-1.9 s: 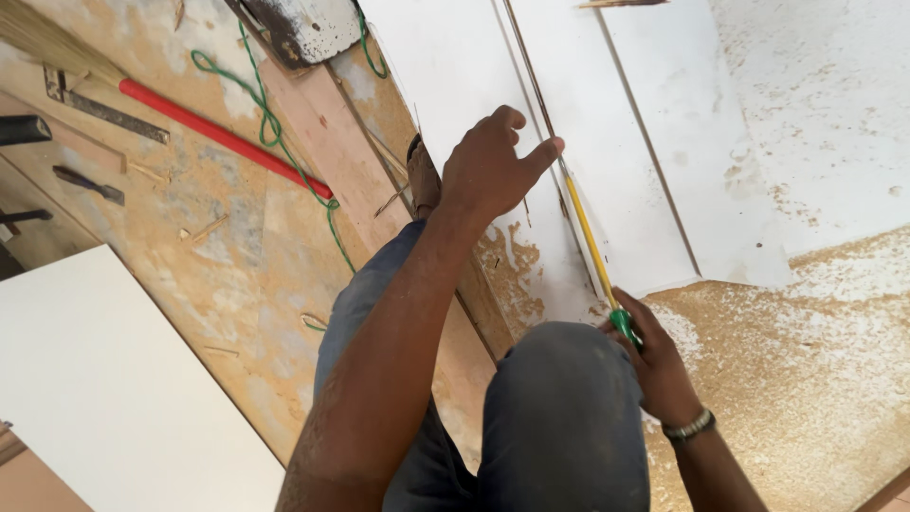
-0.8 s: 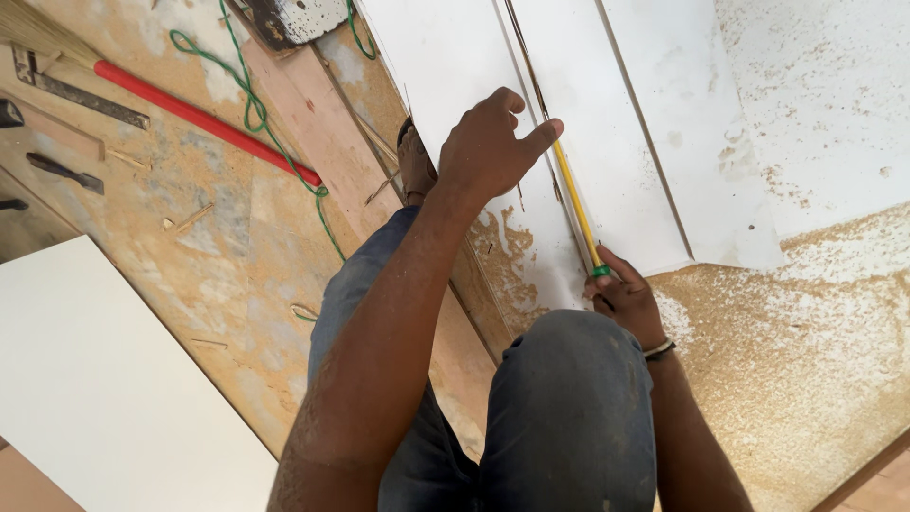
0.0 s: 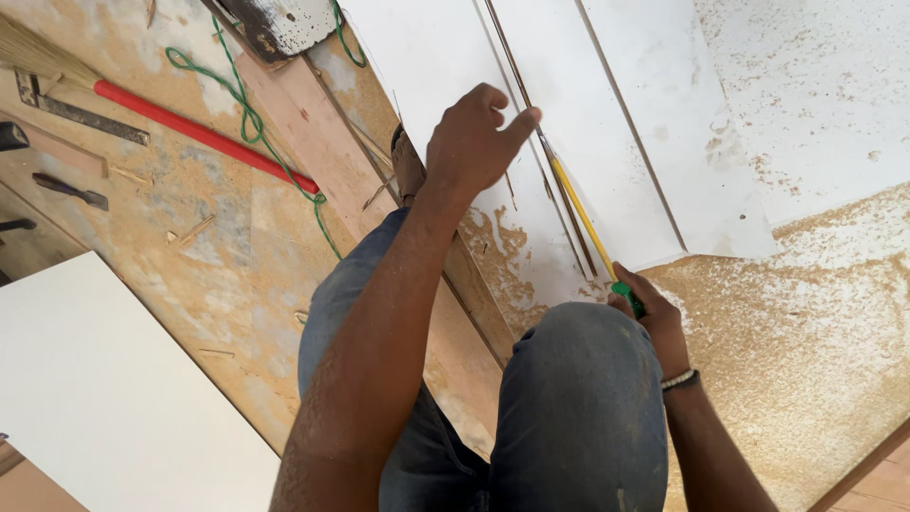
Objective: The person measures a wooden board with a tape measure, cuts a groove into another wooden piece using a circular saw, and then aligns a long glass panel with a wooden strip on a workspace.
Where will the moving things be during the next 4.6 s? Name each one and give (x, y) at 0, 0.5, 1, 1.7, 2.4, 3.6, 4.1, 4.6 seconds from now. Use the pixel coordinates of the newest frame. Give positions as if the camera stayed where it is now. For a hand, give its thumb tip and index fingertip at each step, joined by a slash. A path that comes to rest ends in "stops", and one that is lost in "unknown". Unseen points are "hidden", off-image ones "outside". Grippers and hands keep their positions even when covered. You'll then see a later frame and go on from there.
long yellow screwdriver with green handle: (591, 232) (572, 225) (569, 203) (570, 203) (554, 168) (532, 110) (501, 36) outside
left hand: (537, 113)/(499, 106) (545, 123)/(504, 109) (547, 132)/(518, 142) (535, 103)/(518, 110) (396, 90)/(392, 129) (436, 77)/(405, 78) (379, 69)/(361, 73) outside
right hand: (611, 299)/(616, 267) (583, 276)/(594, 252) (586, 253)/(583, 231) (588, 257)/(585, 232) (570, 230)/(572, 203) (551, 171)/(551, 150) (531, 116)/(531, 80) (569, 80)/(561, 43)

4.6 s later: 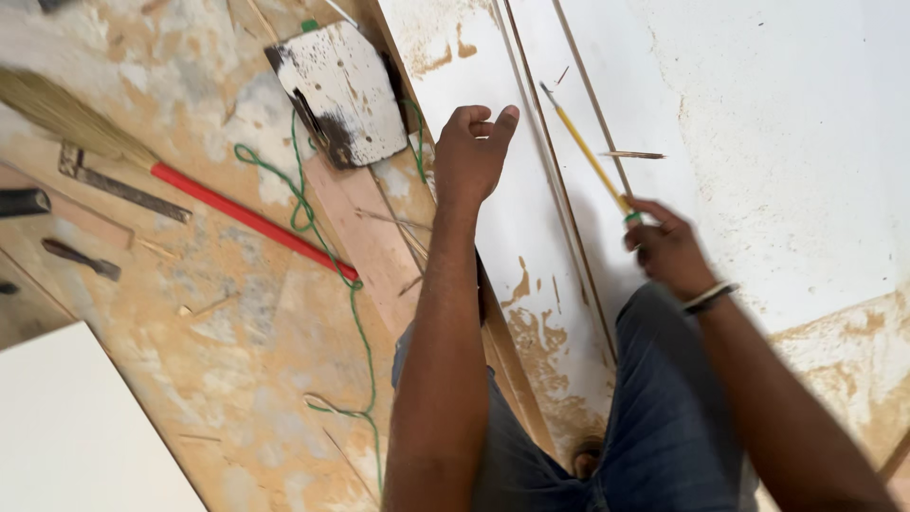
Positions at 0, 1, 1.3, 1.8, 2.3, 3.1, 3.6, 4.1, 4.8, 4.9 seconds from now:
long yellow screwdriver with green handle: (597, 168) (592, 141) (571, 159) (541, 94) (542, 101) (538, 60) (543, 80) (548, 83) (572, 13) outside
left hand: (515, 111)/(484, 117) (523, 100)/(512, 112) (491, 113)/(474, 139) (565, 157)/(527, 157) (551, 150)/(519, 152) (550, 139)/(520, 145) (549, 135)/(520, 142) (536, 128)/(511, 138) (535, 134)/(508, 143) (542, 136)/(516, 143)
right hand: (632, 229)/(623, 202) (616, 195)/(609, 176) (604, 215)/(591, 188) (560, 165)/(554, 133) (559, 159)/(555, 132) (571, 109)/(551, 106) (572, 134)/(559, 120) (572, 128)/(560, 112) (589, 78)/(583, 74) (606, 42)/(612, 30)

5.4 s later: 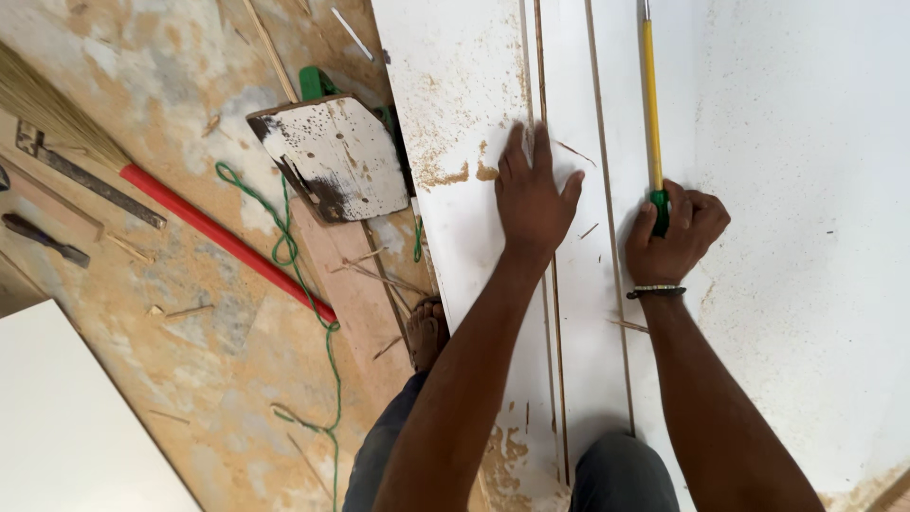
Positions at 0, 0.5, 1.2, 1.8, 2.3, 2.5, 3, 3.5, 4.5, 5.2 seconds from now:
long yellow screwdriver with green handle: (653, 114) (646, 120) (650, 115) (587, 284) (553, 233) (548, 222) (589, 231) (644, 161) (617, 438) (616, 479)
left hand: (584, 186)/(551, 139) (570, 157)/(545, 117) (553, 285)/(551, 290) (544, 310)/(550, 307) (496, 347)/(504, 341) (489, 344)/(498, 341) (501, 342)/(512, 333) (500, 346)/(510, 337) (501, 339)/(511, 335) (508, 362)/(517, 338)
right hand: (653, 206)/(666, 189) (654, 202)/(663, 188) (649, 201)/(664, 189) (595, 358)/(604, 333) (552, 301)/(566, 273) (545, 284)/(561, 259) (588, 300)/(585, 271) (602, 255)/(619, 217) (643, 498)/(653, 467) (622, 497)/(628, 498)

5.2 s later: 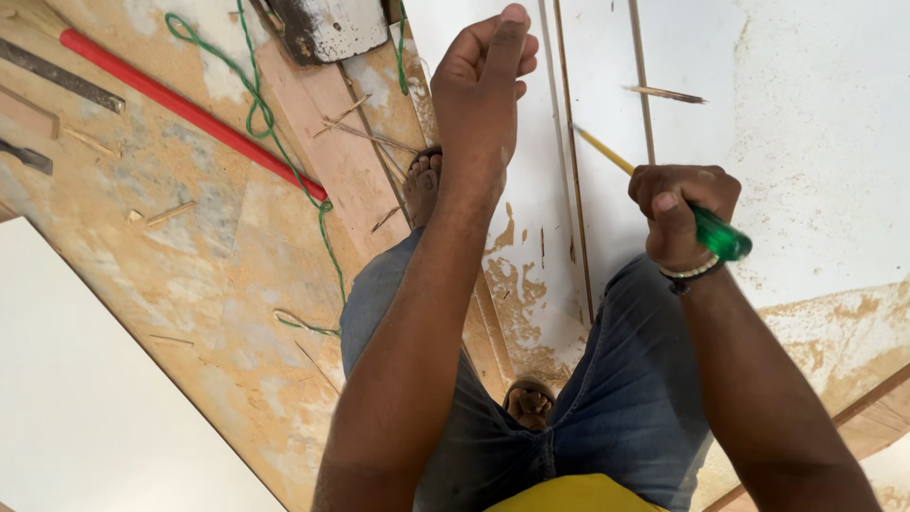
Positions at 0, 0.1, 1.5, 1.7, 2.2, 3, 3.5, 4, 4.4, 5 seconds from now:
long yellow screwdriver with green handle: (654, 185) (678, 177) (633, 214) (618, 296) outside outside outside outside hidden hidden
left hand: (514, 29)/(523, 30) (515, 31)/(524, 35) (503, 71)/(514, 81) (462, 200)/(469, 212) (393, 411)/(385, 393) outside outside outside unknown
right hand: (664, 187)/(668, 218) (690, 176)/(669, 193) (646, 219)/(641, 258) (634, 327)/(624, 345) outside unknown

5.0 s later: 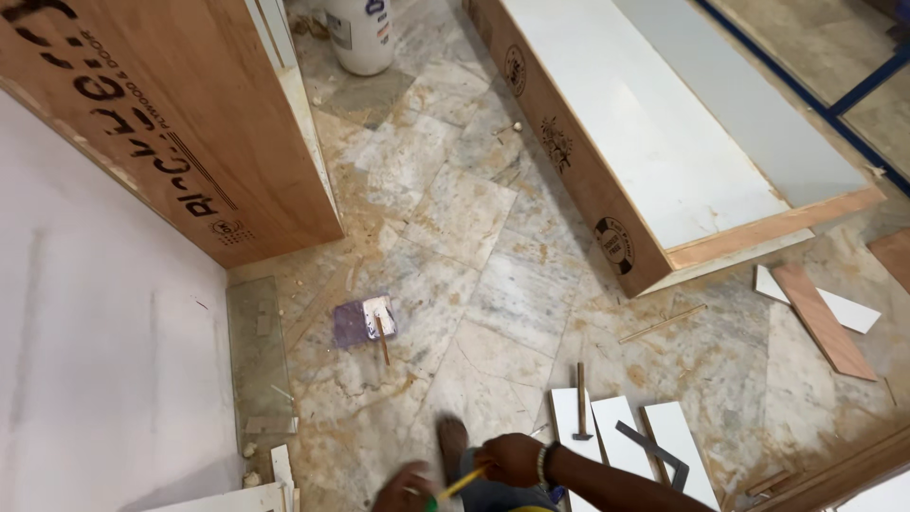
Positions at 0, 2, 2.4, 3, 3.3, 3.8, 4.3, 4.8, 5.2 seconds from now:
long yellow screwdriver with green handle: (458, 485) (417, 345) stops
long clear glass panel: (260, 373) (287, 371) (379, 370) (459, 434) (525, 492) (612, 434) (729, 382) (737, 420) (714, 439)
right hand: (489, 474)/(482, 469) (293, 349)/(291, 351) (379, 375)/(372, 382) (548, 487)/(538, 476) outside (667, 465)/(655, 457) (814, 377)/(804, 374) (852, 438)/(835, 431) (835, 449)/(821, 445)

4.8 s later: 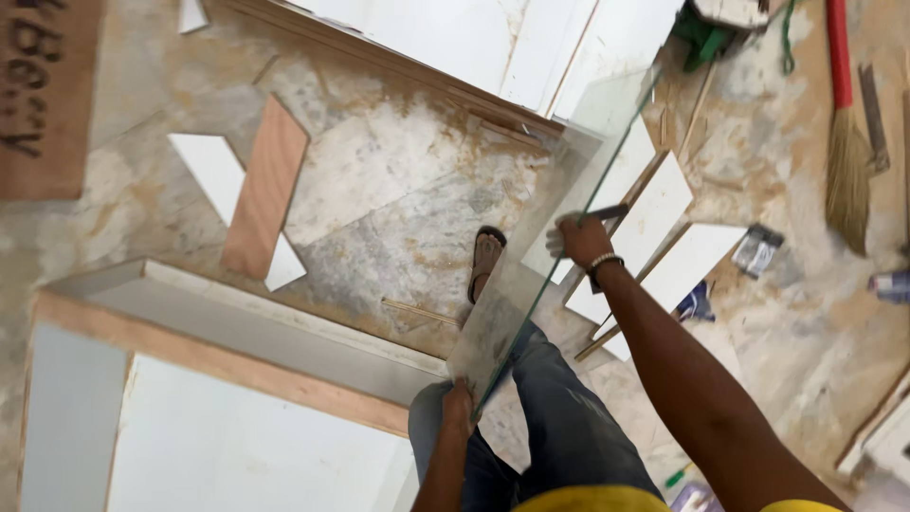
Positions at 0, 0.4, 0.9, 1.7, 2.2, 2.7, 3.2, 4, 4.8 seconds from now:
long clear glass panel: (547, 242) (537, 194) (535, 195) (541, 194) (540, 194) (541, 176) (563, 147) (576, 116) (613, 1)
left hand: (462, 371)/(477, 380) (453, 325)/(461, 339) (455, 326)/(465, 338) (460, 323)/(464, 337) (460, 329)/(469, 342) (476, 295)/(487, 307) (508, 240)/(518, 251) (513, 243)/(520, 260) (553, 107)/(565, 127)
right hand: (562, 222)/(555, 230) (537, 185)/(533, 188) (531, 182)/(529, 189) (531, 190)/(530, 193) (533, 183)/(530, 186) (553, 136)/(552, 151) (597, 69)/(596, 81) (597, 69)/(592, 79) outside

